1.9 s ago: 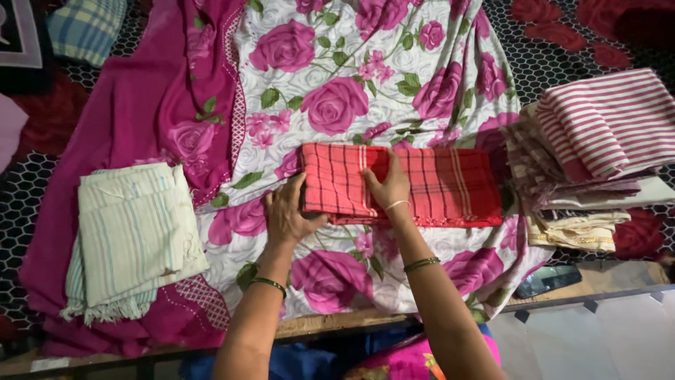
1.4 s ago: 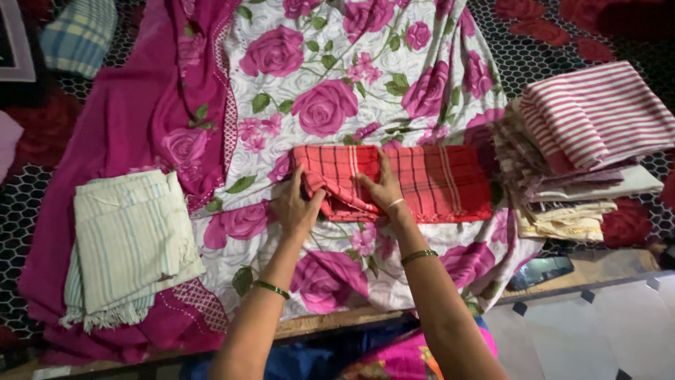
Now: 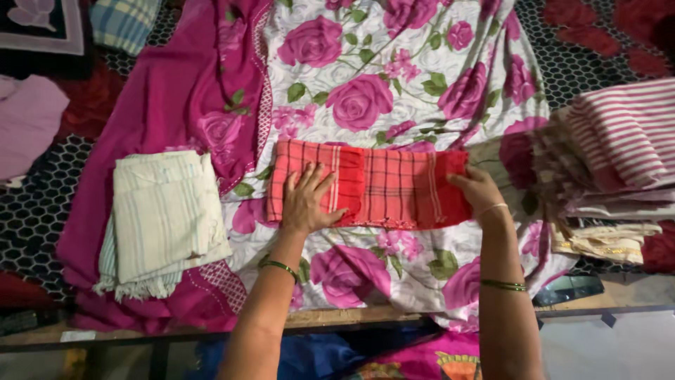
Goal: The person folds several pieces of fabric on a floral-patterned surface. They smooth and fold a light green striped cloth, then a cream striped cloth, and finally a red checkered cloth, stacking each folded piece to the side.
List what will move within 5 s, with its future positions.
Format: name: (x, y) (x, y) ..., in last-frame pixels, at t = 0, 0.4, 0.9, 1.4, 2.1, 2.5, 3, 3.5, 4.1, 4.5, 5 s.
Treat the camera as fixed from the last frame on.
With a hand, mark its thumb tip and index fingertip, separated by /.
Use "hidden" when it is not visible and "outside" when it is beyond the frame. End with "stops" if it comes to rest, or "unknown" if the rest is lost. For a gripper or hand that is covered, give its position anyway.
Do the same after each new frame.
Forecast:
red checkered cloth: (369, 187) (366, 186) (331, 176) (315, 175) (318, 181) (319, 180) (320, 181) (322, 182) (322, 175) (273, 174) (139, 182)
white and pink rose-print sheet: (382, 137) (382, 137) (382, 137) (382, 137) (382, 137) (382, 137) (382, 137) (382, 137) (396, 138) (394, 134) (391, 144)
left hand: (345, 210)/(334, 171) (343, 205)/(331, 172) (339, 201)/(332, 178) (335, 203)/(323, 170) (315, 163)/(308, 142) (317, 165)/(301, 141) (318, 164)/(297, 139) (317, 162)/(296, 139) (306, 166)/(283, 143) (243, 169)/(219, 148) (235, 246)/(222, 226)
right hand: (448, 175)/(444, 170) (445, 169)/(447, 162) (328, 154)/(348, 113) (317, 172)/(319, 150) (312, 176)/(316, 148) (333, 164)/(347, 140) (324, 213)/(336, 181) (483, 211)/(499, 198) (550, 295)/(564, 275) (494, 244)/(506, 227) (427, 223)/(441, 203)

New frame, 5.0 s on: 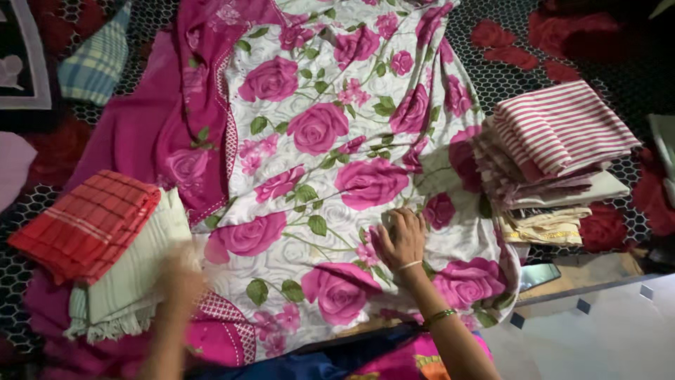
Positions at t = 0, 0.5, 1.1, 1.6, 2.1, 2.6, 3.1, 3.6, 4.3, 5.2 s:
pink and white striped cloth: (562, 126) (562, 126) (562, 126) (562, 126) (562, 126) (555, 127) (414, 115) (310, 193) stops
left hand: (199, 270)/(184, 251) (303, 338)/(303, 337) (312, 190)/(311, 172) (313, 199)/(292, 171) (304, 201)/(283, 178) (297, 202)/(278, 180) (294, 203)/(271, 183) (300, 200)/(278, 185) stops
right hand: (378, 229)/(388, 210) (412, 278)/(406, 265) (500, 259)/(514, 257) (509, 256)/(524, 247) (329, 194)/(334, 172) (529, 132)/(538, 135) (415, 55)/(414, 45) (335, 193)/(336, 167) (330, 211)/(325, 190) (341, 207)/(338, 188)

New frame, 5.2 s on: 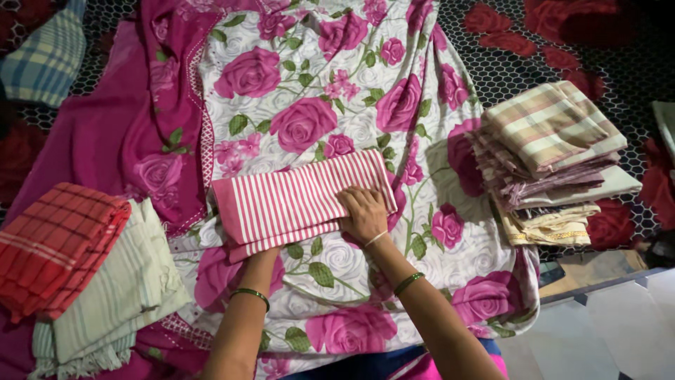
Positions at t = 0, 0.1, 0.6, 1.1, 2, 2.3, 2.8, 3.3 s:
pink and white striped cloth: (303, 201) (305, 199) (304, 204) (309, 173) (316, 194) (351, 212) (375, 222) (424, 225)
left hand: (293, 203)/(274, 186) (293, 203)/(274, 185) (291, 204)/(275, 187) (289, 216)/(276, 193) (286, 211)/(276, 192) (262, 187)/(257, 171) (343, 169)/(338, 178) (395, 178)/(410, 169)
right hand: (344, 214)/(340, 194) (345, 215)/(341, 193) (349, 192)/(342, 188) (339, 139)/(339, 137) (366, 263)/(351, 261) (427, 281)/(412, 277) (403, 282)/(408, 274) (372, 242)/(384, 212)

